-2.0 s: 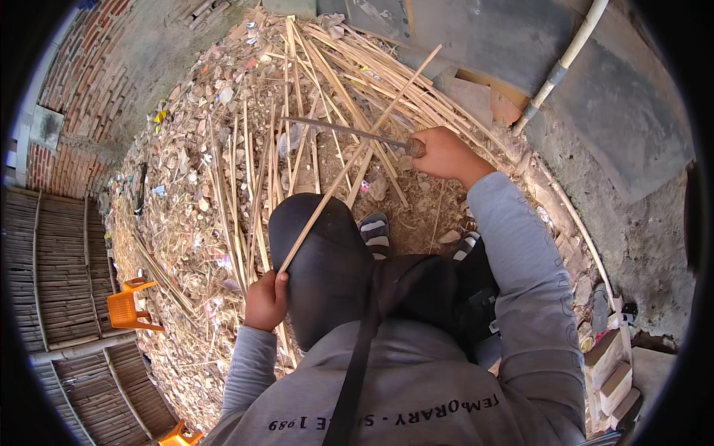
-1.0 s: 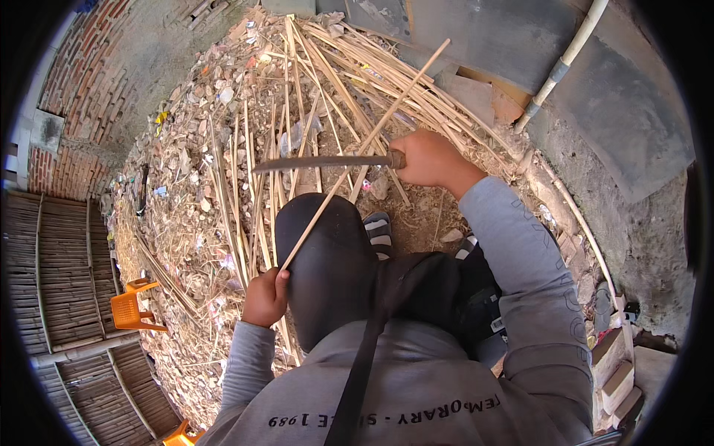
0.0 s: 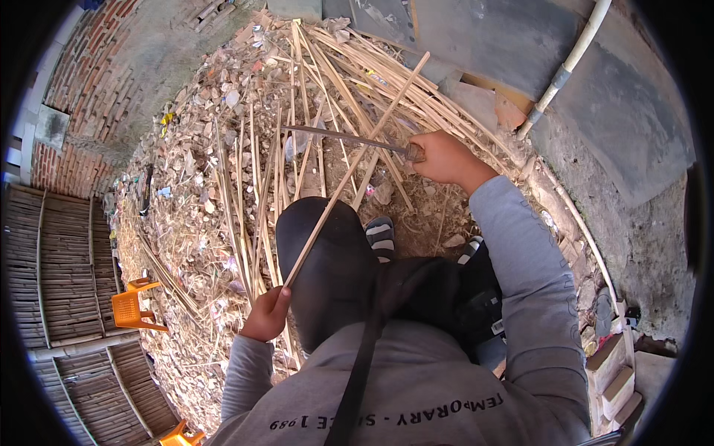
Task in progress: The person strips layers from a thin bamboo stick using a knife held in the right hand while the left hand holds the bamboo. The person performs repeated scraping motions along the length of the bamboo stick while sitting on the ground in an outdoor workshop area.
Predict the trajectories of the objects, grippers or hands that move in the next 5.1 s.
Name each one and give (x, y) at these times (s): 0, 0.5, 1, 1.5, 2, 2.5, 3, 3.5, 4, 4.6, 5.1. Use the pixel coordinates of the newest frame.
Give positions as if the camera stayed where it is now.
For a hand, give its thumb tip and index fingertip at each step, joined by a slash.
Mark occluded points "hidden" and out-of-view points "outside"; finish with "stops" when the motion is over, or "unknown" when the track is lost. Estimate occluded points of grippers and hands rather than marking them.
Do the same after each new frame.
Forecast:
long knife with wooden handle: (357, 138) (376, 119) (355, 143) (346, 155) (405, 123) (396, 111) (362, 128) (345, 167) (340, 172) (325, 175) (352, 134)
thin bamboo strip: (350, 171) (356, 174) (354, 173) (358, 173) (356, 176) (353, 168) (360, 170) (365, 178) (362, 181) (355, 172) (350, 171)
left hand: (287, 290)/(287, 307) (284, 285)/(281, 301) (282, 286)/(279, 301) (282, 283)/(277, 297) (279, 279)/(277, 294) (283, 296)/(278, 297) (285, 283)/(278, 279) (287, 280)/(281, 295) (290, 282)/(284, 296) (287, 279)/(285, 293) (287, 275)/(284, 288)
right hand: (410, 170)/(411, 156) (423, 159)/(423, 141) (416, 169)/(414, 154) (421, 173)/(416, 161) (437, 156)/(438, 140) (429, 140)/(434, 125) (417, 161)/(418, 142) (408, 186)/(406, 173) (406, 179)/(404, 165) (393, 189)/(392, 178) (413, 167)/(412, 158)

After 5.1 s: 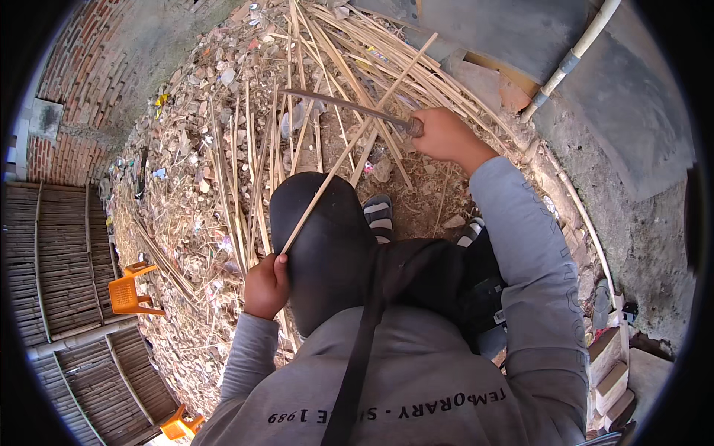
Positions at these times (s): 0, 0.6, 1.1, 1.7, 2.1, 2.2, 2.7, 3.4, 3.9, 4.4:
long knife with wooden handle: (355, 107) (342, 154) (346, 141) (373, 93) (395, 94) (362, 106) (347, 125) (355, 104) (339, 129) (373, 90)
thin bamboo strip: (351, 145) (356, 150) (354, 152) (361, 158) (362, 160) (362, 159) (357, 152) (354, 148) (343, 141) (353, 141)
left hand: (283, 253)/(280, 267) (275, 265)/(275, 282) (279, 268)/(277, 284) (277, 264)/(271, 278) (277, 263)/(270, 278) (277, 264)/(270, 278) (279, 262)/(273, 276) (278, 261)/(273, 275) (278, 262)/(275, 276) (277, 257)/(273, 270)
right hand: (419, 143)/(417, 135) (408, 158)/(413, 144) (419, 149)/(418, 137) (426, 135)/(428, 119) (427, 131)/(431, 115) (418, 141)/(422, 124) (417, 147)/(417, 132) (420, 141)/(421, 126) (417, 144)/(414, 129) (430, 133)/(429, 121)

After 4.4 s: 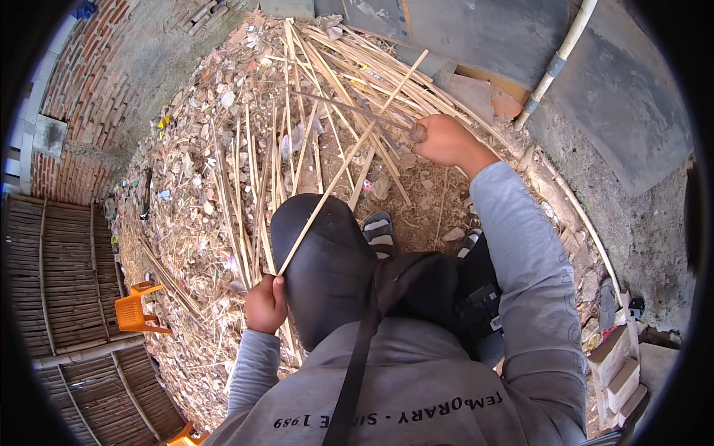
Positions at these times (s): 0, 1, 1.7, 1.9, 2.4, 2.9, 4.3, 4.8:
long knife with wooden handle: (361, 111) (336, 145) (330, 170) (344, 142) (340, 134) (345, 145) (391, 115) (344, 141)
right hand: (419, 149)/(417, 138) (397, 162)/(399, 142) (401, 170)/(401, 156) (406, 163)/(408, 149) (404, 164)/(402, 144) (410, 164)/(410, 153) (427, 145)/(426, 128) (407, 163)/(407, 147)

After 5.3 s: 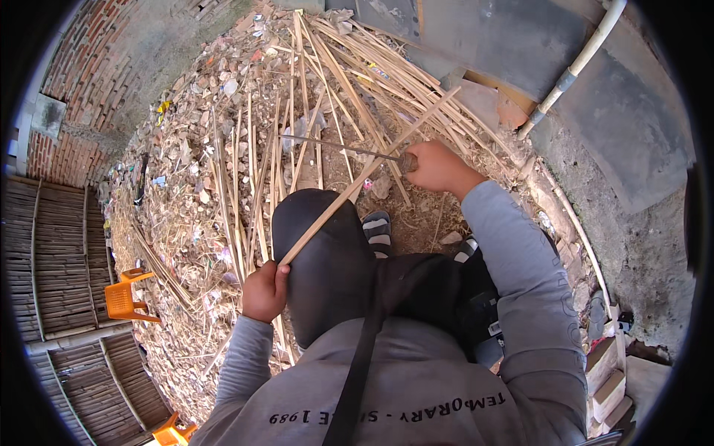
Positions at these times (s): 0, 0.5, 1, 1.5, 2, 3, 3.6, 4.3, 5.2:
long knife with wooden handle: (353, 148) (337, 141) (345, 144) (367, 110) (325, 175) (348, 146) (324, 173) (330, 171) (393, 123)
thin bamboo strip: (364, 175) (355, 160) (357, 162) (348, 156) (342, 167) (346, 166) (347, 167) (348, 166) (354, 176)
left hand: (285, 265)/(277, 279) (281, 266)/(275, 281) (283, 267)/(277, 281) (279, 262)/(273, 278) (280, 288)/(280, 305) (286, 271)/(281, 281) (285, 275)/(278, 288) (283, 274)/(278, 286) (286, 272)/(278, 278)
right hand: (410, 175)/(407, 158) (402, 167)/(401, 146) (406, 170)/(406, 153) (419, 150)/(422, 135) (397, 183)/(395, 169) (407, 171)/(405, 157) (399, 181)/(395, 168) (402, 172)/(397, 160) (436, 151)/(436, 138)

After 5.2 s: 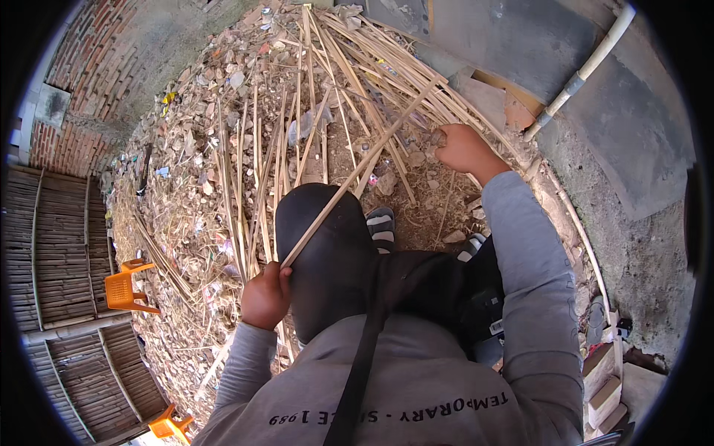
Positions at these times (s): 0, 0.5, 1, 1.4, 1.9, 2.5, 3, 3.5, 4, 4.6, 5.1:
long knife with wooden handle: (396, 120) (347, 150) (386, 130) (410, 116) (414, 119) (353, 157) (345, 163) (343, 159) (358, 128) (373, 120) (366, 106)
thin bamboo strip: (356, 173) (359, 172) (361, 173) (369, 177) (368, 177) (356, 170) (352, 164) (359, 161) (364, 168) (367, 167) (357, 151)
right hand: (438, 149)/(438, 135) (419, 170)/(417, 155) (431, 160)/(430, 148) (444, 157)/(445, 145) (445, 147)/(447, 133) (421, 174)/(412, 157) (409, 179)/(405, 166) (409, 173)/(404, 163) (417, 166)/(415, 149) (422, 159)/(421, 147) (425, 150)/(424, 137)

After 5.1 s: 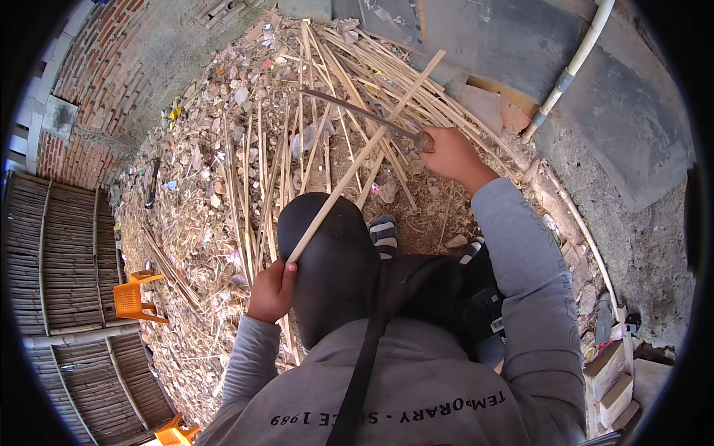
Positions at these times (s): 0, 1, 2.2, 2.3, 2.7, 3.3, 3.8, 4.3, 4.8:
long knife with wooden handle: (368, 115) (367, 116) (345, 167) (337, 185) (364, 139) (370, 127) (345, 168) (409, 122) (355, 179)
thin bamboo strip: (360, 158) (361, 156) (359, 160) (372, 170) (356, 163) (358, 164) (357, 163) (362, 167) (365, 176)
left hand: (293, 262)/(286, 278) (296, 264)/(285, 279) (297, 276)/(290, 284) (297, 276)/(292, 284) (297, 270)/(293, 280) (295, 272)/(289, 282) (295, 273)/(290, 283) (297, 270)/(290, 279) (292, 279)/(281, 293)
right hand: (426, 155)/(425, 143) (424, 157)/(421, 138) (414, 175)/(412, 162) (408, 183)/(404, 170) (418, 178)/(416, 168) (428, 156)/(424, 142) (414, 174)/(412, 161) (435, 153)/(434, 143) (423, 179)/(417, 166)

